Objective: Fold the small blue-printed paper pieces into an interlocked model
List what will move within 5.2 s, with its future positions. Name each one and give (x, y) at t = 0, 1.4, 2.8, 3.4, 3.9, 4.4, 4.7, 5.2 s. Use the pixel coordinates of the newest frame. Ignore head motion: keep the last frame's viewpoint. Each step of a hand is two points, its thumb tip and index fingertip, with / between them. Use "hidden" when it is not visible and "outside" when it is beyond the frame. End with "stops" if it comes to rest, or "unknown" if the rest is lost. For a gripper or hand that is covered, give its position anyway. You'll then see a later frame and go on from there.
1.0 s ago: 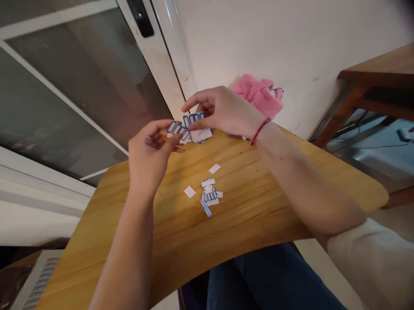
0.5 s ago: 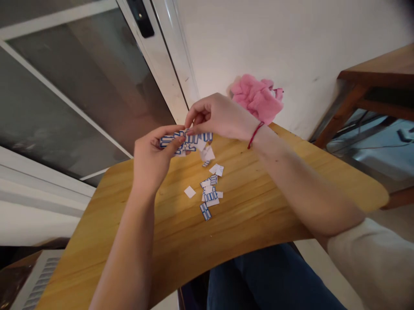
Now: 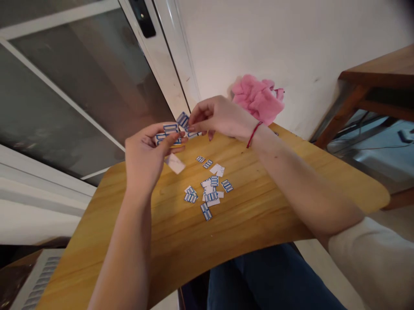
pile of small blue-printed paper pieces: (176, 134) (212, 188) (211, 184) (198, 186) (209, 166) (190, 163) (226, 180) (240, 181)
left hand: (180, 134)/(180, 123) (213, 194)/(210, 175) unknown
right hand: (187, 132)/(189, 127) (214, 195)/(206, 180) (207, 168)/(207, 157) (203, 199)/(193, 186) (220, 144)/(214, 140) (224, 143)/(214, 140) (232, 137)/(222, 137) (235, 135)/(229, 136)

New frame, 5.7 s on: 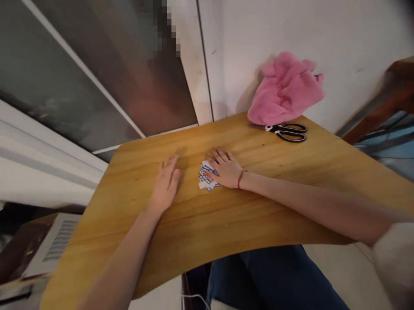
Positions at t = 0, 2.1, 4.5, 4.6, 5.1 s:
pile of small blue-printed paper pieces: (209, 175) (233, 206) (223, 162) (228, 181) (229, 177)
right hand: (205, 173)/(207, 156) (222, 194)/(213, 176) (224, 171)/(215, 167) (243, 189)/(229, 182) (231, 175)/(218, 167)

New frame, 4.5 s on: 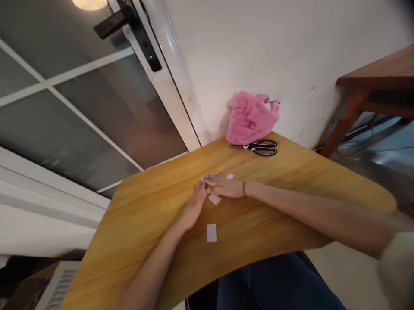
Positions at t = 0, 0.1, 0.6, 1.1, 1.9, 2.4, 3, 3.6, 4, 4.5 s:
pile of small blue-printed paper pieces: (211, 184) (216, 201) (217, 198) (215, 186) (217, 195) (218, 202) (207, 190) (211, 192) (208, 192) (212, 194)
right hand: (212, 192)/(205, 189) (229, 208)/(217, 202) (217, 195)/(207, 190) (212, 185)/(207, 177) (225, 193)/(214, 192) (213, 197)/(202, 187) (211, 191)/(204, 182) (244, 215)/(228, 198) (213, 171)/(209, 163) (230, 186)/(221, 177)

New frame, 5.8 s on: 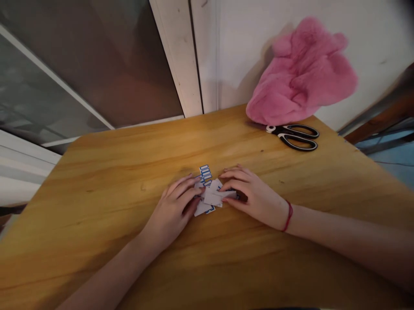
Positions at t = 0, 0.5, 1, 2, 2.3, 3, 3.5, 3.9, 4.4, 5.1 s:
pile of small blue-printed paper pieces: (211, 193) (210, 193) (209, 199) (212, 197) (212, 196) (213, 195) (213, 197) (213, 198) (214, 201) (212, 204)
left hand: (197, 198)/(207, 189) (200, 199)/(203, 194) (196, 213)/(193, 203) (192, 210)/(200, 201) (192, 209)/(193, 202) (187, 200)/(185, 195) (181, 200)/(179, 201) (161, 200)/(175, 194) (195, 210)/(207, 196) (189, 204)/(195, 202)
right hand: (223, 197)/(221, 192) (227, 194)/(227, 194) (236, 228)/(230, 207) (242, 181)/(239, 177) (244, 179)/(239, 177) (245, 185)/(242, 186) (247, 182)/(239, 181) (233, 209)/(227, 202) (235, 218)/(229, 214) (233, 202)/(229, 198)

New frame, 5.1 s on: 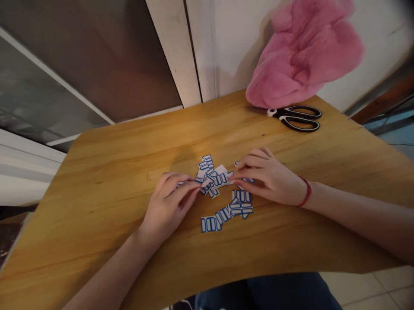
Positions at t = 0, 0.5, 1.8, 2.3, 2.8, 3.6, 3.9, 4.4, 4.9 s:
pile of small blue-printed paper pieces: (217, 187) (214, 189) (217, 195) stops
left hand: (194, 189)/(200, 186) (190, 193)/(191, 189) (205, 196)/(209, 185) (197, 192)/(200, 184) (200, 196)/(198, 192) (177, 177)/(181, 178) (180, 179)/(185, 173) (204, 216)/(201, 209) (203, 210)/(201, 208)
right hand: (236, 184)/(232, 182) (227, 184)/(222, 174) (225, 190)/(221, 180) (227, 183)/(229, 181) (239, 158)/(227, 155) (224, 190)/(218, 183) (224, 189)/(220, 185) (244, 149)/(246, 150) (232, 189)/(231, 179)

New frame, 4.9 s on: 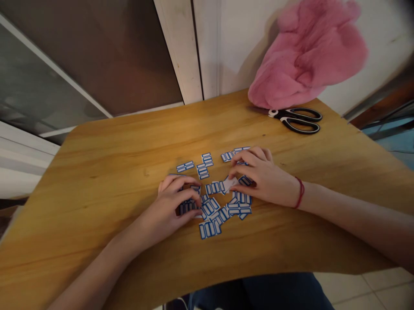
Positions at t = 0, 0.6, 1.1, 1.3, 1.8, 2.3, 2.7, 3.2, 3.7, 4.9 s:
pile of small blue-printed paper pieces: (215, 196) (216, 196) (215, 198) (213, 199) (205, 200) (207, 202) (212, 201) stops
left hand: (201, 208)/(200, 206) (201, 209)/(201, 205) (197, 208)/(194, 209) (193, 206)/(192, 204) (175, 225)/(179, 217) (186, 192)/(186, 194) (193, 190)/(195, 190) (216, 191)/(212, 186) (199, 185)/(199, 186) (211, 191)/(209, 189)
right hand: (231, 188)/(231, 178) (243, 157)/(250, 157) (241, 163)/(235, 162) (222, 203)/(212, 195) (201, 213)/(202, 196) (204, 198)/(210, 196) (235, 145)/(239, 145) (235, 172)/(232, 166) (227, 185)/(224, 181) (230, 167)/(227, 167)

